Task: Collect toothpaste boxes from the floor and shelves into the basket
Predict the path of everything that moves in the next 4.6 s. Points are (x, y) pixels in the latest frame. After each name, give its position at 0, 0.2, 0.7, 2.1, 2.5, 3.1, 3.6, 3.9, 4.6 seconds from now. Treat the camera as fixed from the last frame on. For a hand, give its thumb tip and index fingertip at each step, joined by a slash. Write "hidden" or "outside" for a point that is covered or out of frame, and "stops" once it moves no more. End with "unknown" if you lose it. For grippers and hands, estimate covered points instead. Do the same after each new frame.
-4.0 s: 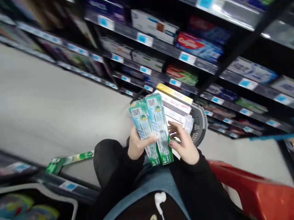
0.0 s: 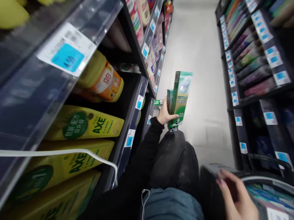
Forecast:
long green and white Darlie toothpaste box: (182, 98) (254, 140) hidden outside outside outside stops
wide green and gold Darlie toothpaste box: (171, 111) (248, 187) hidden hidden hidden hidden outside outside outside
left hand: (179, 116)/(168, 95) (225, 168)/(222, 119) outside outside outside unknown
right hand: (220, 176)/(223, 164) (246, 169)/(255, 151) outside outside outside unknown

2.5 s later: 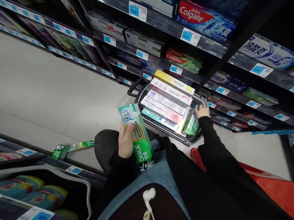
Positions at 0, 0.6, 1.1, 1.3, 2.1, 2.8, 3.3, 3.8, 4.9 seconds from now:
long green and white Darlie toothpaste box: (192, 122) (198, 113) (198, 113) (198, 113) (198, 113) (198, 113) (198, 113) hidden (194, 119)
wide green and gold Darlie toothpaste box: (136, 137) (186, 123) (189, 122) (188, 119) (180, 115) (182, 115) (183, 111) (184, 115) (184, 115)
left hand: (131, 121)/(132, 112) (185, 115)/(180, 103) (161, 126)/(163, 121) (136, 126)/(137, 123) (126, 125)/(127, 123) (131, 123)/(133, 121) (130, 124)/(131, 122) (129, 125)/(130, 122) (132, 125)/(133, 122)
right hand: (196, 108)/(198, 108) (186, 140)/(187, 124) (190, 114)/(195, 108) (186, 116)/(191, 108) (183, 115)/(191, 106) (184, 114)/(190, 111) (185, 109)/(190, 110) unknown

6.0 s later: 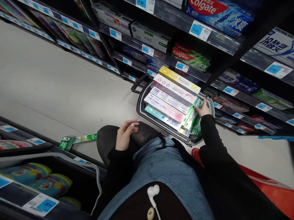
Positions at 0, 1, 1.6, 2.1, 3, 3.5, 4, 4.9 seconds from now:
green and light-blue toothpaste box: hidden hidden hidden (201, 122) (198, 123) (199, 120) (205, 116) (199, 97)
long green and white Darlie toothpaste box: (194, 115) (192, 119) (193, 122) (196, 120) stops
right hand: (194, 107)/(203, 100) (190, 100)/(196, 97) (189, 106)/(198, 102) (205, 107)/(205, 107) (199, 110)/(202, 106) (197, 122)/(204, 115) (204, 114)/(210, 112) (198, 102)/(198, 100)

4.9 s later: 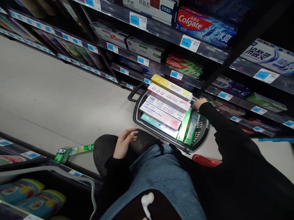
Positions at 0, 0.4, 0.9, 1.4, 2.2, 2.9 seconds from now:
green and light-blue toothpaste box: (196, 103) (200, 109) (198, 105) (203, 101) (197, 128) (201, 126)
left hand: (135, 132)/(136, 129) (136, 132)/(136, 130) (138, 132)/(138, 130) (137, 132)/(137, 131) (178, 150)/(180, 148) (183, 154)/(183, 148)
right hand: (195, 108)/(195, 106) (204, 112)/(205, 104) (202, 107)/(201, 101) (205, 102)/(209, 95) (186, 137)/(197, 130) (187, 130)/(193, 130)

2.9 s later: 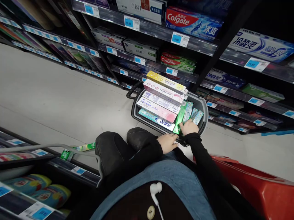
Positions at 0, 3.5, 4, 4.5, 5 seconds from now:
bright green toothpaste box: (85, 147) (94, 150) (87, 127) (137, 121) (203, 119)
green and light-blue toothpaste box: (67, 155) (81, 163) (84, 134) (122, 129) (139, 138)
left hand: (178, 145)/(179, 139) (95, 150)/(94, 145) (68, 125)/(63, 126) (113, 112)/(114, 110) (146, 129)/(146, 124)

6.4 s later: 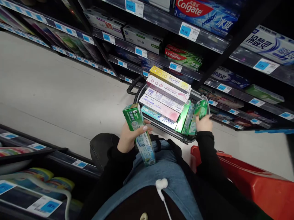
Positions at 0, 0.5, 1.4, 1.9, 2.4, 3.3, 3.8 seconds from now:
bright green toothpaste box: (201, 112) (193, 115) (186, 113) (190, 109) (187, 109) (186, 111) (188, 108)
green and light-blue toothpaste box: (140, 134) (143, 137) (143, 138) (142, 139) (131, 124) (147, 113) (200, 116)
left hand: (148, 127)/(147, 122) (151, 126)/(145, 120) (151, 128)/(145, 122) (150, 130)/(145, 123) (140, 115)/(139, 108) (157, 100)/(157, 97) (188, 122)/(186, 116)
right hand: (198, 116)/(204, 118) (189, 116)/(196, 116) (184, 111)/(188, 114) (186, 107)/(190, 111) (186, 111)/(188, 113) (192, 117)/(190, 111) (199, 115)/(197, 115)

